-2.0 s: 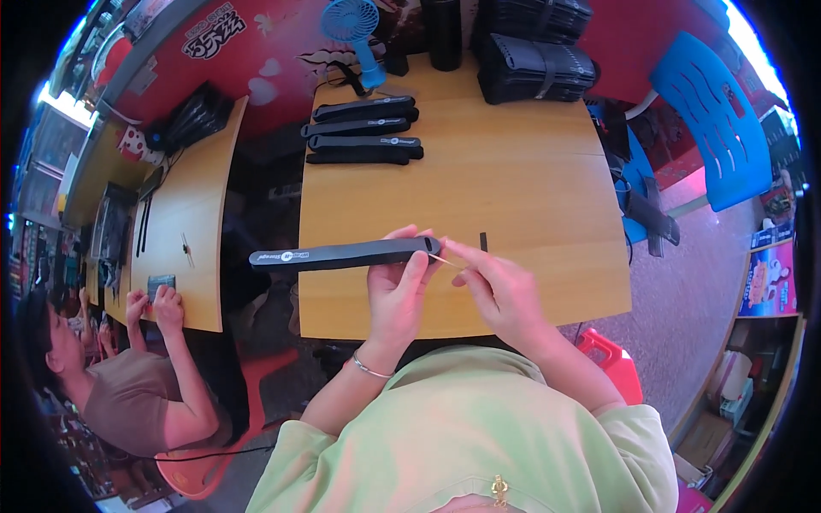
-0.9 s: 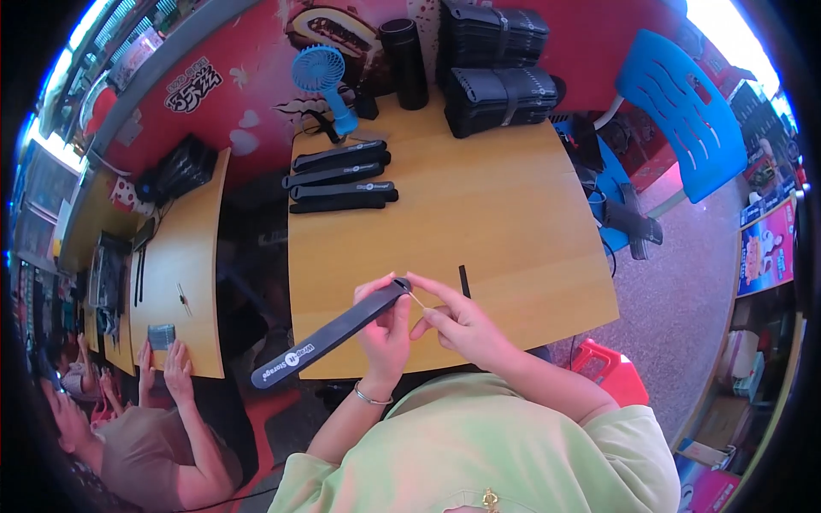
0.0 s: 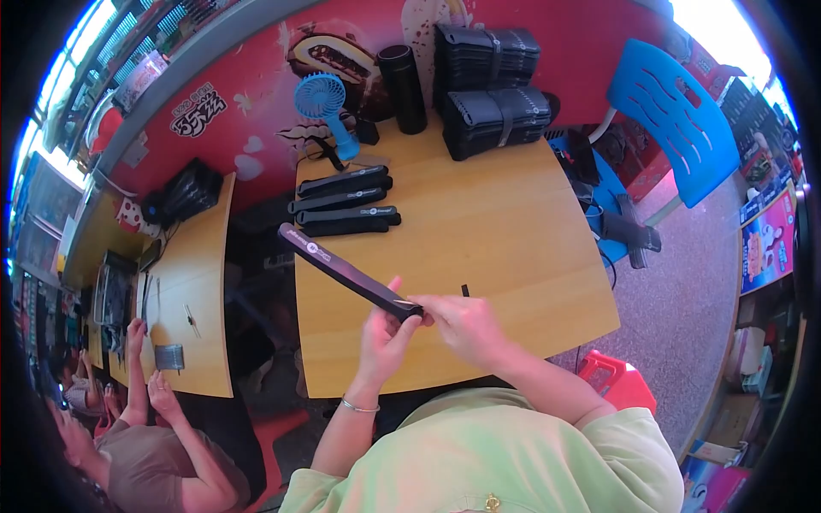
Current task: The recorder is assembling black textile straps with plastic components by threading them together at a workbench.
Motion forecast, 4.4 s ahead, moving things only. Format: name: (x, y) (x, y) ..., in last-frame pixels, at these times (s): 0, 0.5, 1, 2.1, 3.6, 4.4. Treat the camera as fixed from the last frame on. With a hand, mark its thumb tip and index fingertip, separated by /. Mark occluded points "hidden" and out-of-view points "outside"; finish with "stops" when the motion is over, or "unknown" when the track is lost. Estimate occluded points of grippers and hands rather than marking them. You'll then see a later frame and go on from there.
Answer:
stack of black logo straps: (351, 274) (357, 268) (431, 260) (334, 280) (325, 293) (324, 292)
thin wooden pick: (407, 303) (437, 306) (436, 330) hidden hidden hidden
single black logo strap: hidden hidden (434, 255) (496, 225) stops
black thermos bottle: (403, 90) (403, 90) (403, 90) (403, 90) (369, 92) (369, 94)
left hand: (417, 313)/(398, 276) (391, 315)/(397, 304) (436, 319)/(441, 307) (359, 316)/(364, 311) (353, 323)/(355, 314) (350, 321)/(355, 314)
right hand: (436, 313)/(418, 295) (450, 331)/(438, 291) (452, 328)/(433, 315) (530, 259)/(513, 247) (359, 79)/(379, 47) (453, 33)/(463, 27)

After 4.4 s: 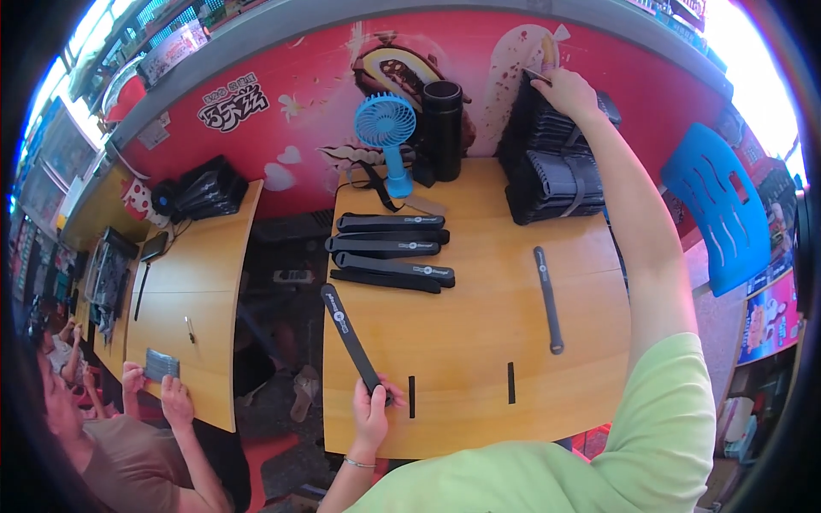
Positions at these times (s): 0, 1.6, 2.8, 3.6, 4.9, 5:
stack of black logo straps: (354, 346) (354, 343) (350, 349) (370, 354) (552, 363) (554, 364)
left hand: (381, 382)/(387, 374) (382, 381)/(386, 374) (376, 380)/(381, 374) (383, 395)/(412, 385) (403, 497)/(433, 508) outside
right hand: (537, 81)/(546, 75) (534, 113)/(530, 70) (530, 148)/(515, 146) unknown

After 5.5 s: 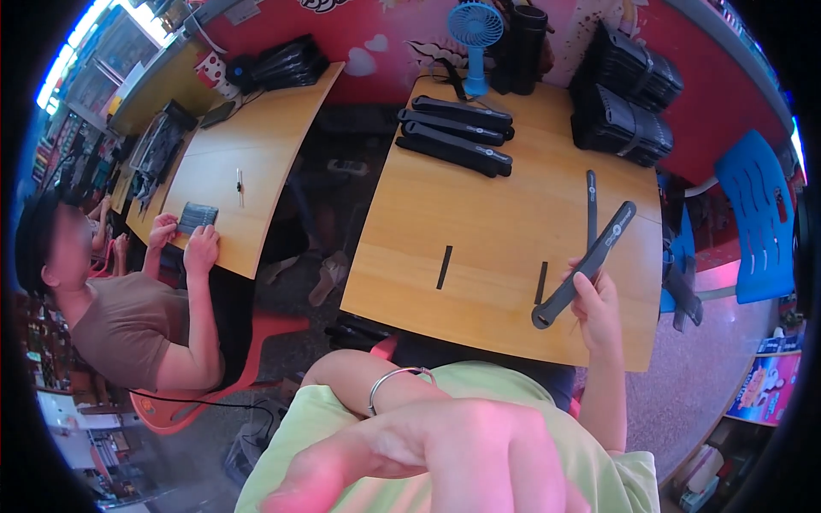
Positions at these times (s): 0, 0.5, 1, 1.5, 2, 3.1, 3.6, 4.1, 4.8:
stack of black logo straps: (588, 265) (580, 265) (579, 267) (575, 268) (574, 267) stops
left hand: (233, 485)/(433, 495) (212, 469)/(408, 495) (227, 462)/(417, 491) (229, 501)/(397, 496) outside/(403, 489) (230, 447)/(424, 469) (286, 311)/(455, 444) (293, 313)/(461, 440) (293, 387)/(443, 457)
right hand: (579, 270)/(576, 258) (573, 271)/(570, 259) (572, 272)/(569, 260) (566, 275)/(564, 262) (564, 274)/(561, 262) stops

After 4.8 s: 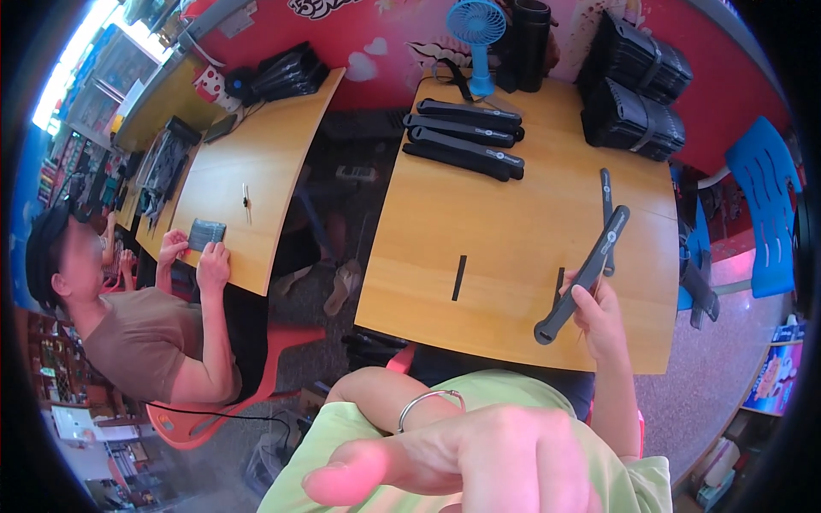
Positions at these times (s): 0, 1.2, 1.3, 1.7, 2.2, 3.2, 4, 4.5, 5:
stack of black logo straps: (586, 276) (581, 281) (580, 281) (571, 273) (483, 244) (426, 270) (416, 264) (408, 298) (410, 272)
thin wooden pick: hidden (594, 290) (594, 290) (586, 277) (566, 285) (524, 301) (512, 296) (509, 294) (506, 275)
left hand: (310, 444)/(463, 496) (499, 271)/(484, 250) (500, 271)/(486, 251) (498, 273)/(515, 271) (507, 301)/(526, 285) (511, 297)/(499, 271) (500, 285)/(486, 260) (509, 290)/(485, 262) (503, 282)/(487, 252)
right hand: (578, 283)/(574, 271) (570, 294)/(566, 280) (569, 294)/(565, 280) (560, 288)/(555, 269) (568, 279)/(554, 256) (533, 308)/(527, 273) (529, 309)/(523, 285) (515, 309)/(510, 281) (515, 292)/(512, 266)

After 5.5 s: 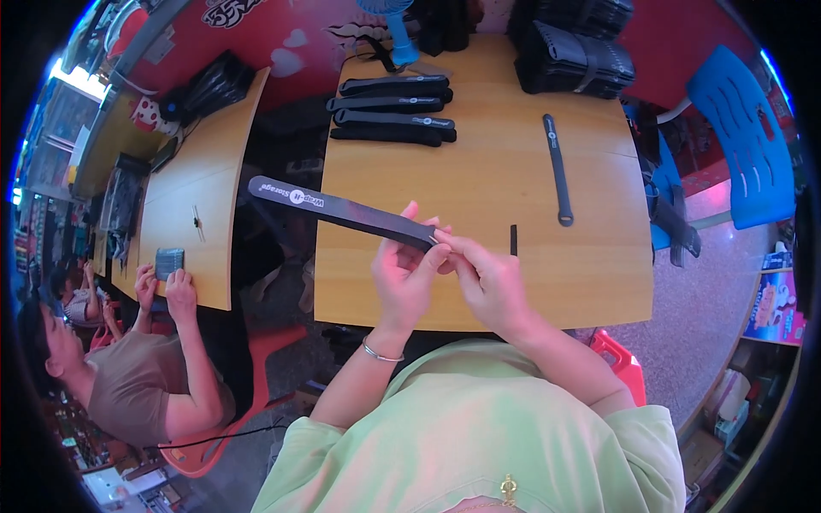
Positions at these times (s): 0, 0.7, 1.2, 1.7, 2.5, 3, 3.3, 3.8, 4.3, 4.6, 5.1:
stack of black logo straps: (346, 214) (381, 206) (450, 187) (461, 202) (488, 269) (416, 221) (422, 213) (368, 237) (359, 263) (370, 299) (372, 214)
thin wooden pick: (435, 240) (448, 239) (480, 269) (477, 276) hidden hidden hidden (477, 271) (474, 267) stops
single black logo strap: hidden hidden (458, 187) (466, 197) (609, 172) (615, 159) (612, 164) stops
left hand: (444, 242)/(416, 202) (443, 284)/(443, 249) (447, 270)/(451, 253) (465, 268)/(477, 245) (435, 328)/(452, 325) (405, 273)/(434, 278) (437, 263)/(455, 238) (456, 255)/(442, 222) (460, 261)/(439, 233) (469, 269)/(446, 241) (451, 243)/(428, 202)
right hand: (453, 256)/(445, 230) (474, 250)/(456, 229) (496, 284)/(491, 251) (480, 282)/(472, 255) (667, 127)/(655, 122) (641, 199)/(634, 182) (635, 215)/(627, 194) (492, 282)/(481, 247) (492, 279)/(480, 247) (483, 274)/(476, 241) (473, 260)/(466, 233)

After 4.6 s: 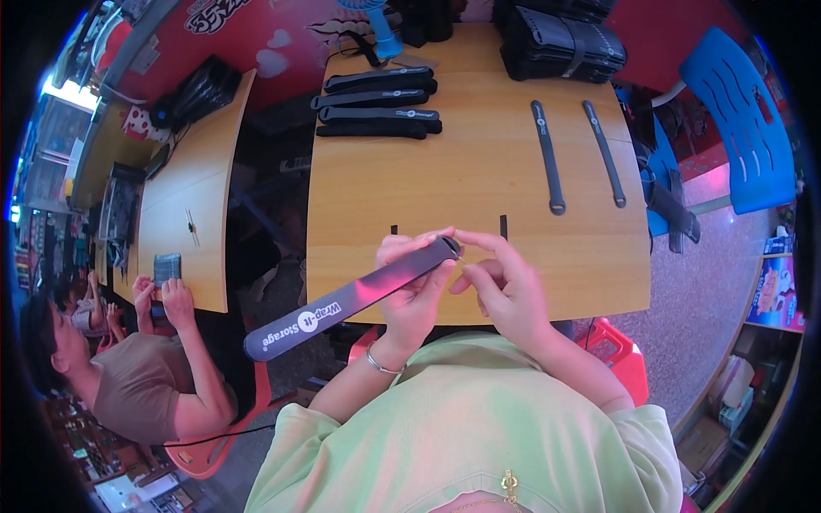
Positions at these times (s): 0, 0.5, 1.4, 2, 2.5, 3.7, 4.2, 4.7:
stack of black logo straps: (355, 298) (356, 211) (401, 168) (440, 180) (438, 210) (384, 215) (403, 203) (534, 75)
thin wooden pick: (462, 262) (459, 258) (455, 251) (499, 238) hidden hidden hidden hidden
single black logo strap: (604, 153) (604, 153) (604, 153) (604, 153) (604, 153) (604, 153) (599, 134) (593, 127)
single black logo strap: hidden hidden hidden (438, 179) (444, 205) (589, 145) (598, 156) (598, 156)
left hand: (455, 263)/(429, 236) (437, 237)/(413, 196) (431, 236)/(432, 206) (463, 263)/(469, 245) (470, 269)/(481, 240) (379, 254)/(401, 266) (411, 244)/(433, 247) (577, 123)/(572, 128)
right hand: (471, 268)/(463, 234) (462, 254)/(453, 227) (463, 266)/(455, 236) (476, 247)/(474, 235) (481, 250)/(471, 236) (602, 198)/(601, 190) (617, 165)/(618, 155) (602, 143)/(607, 129)

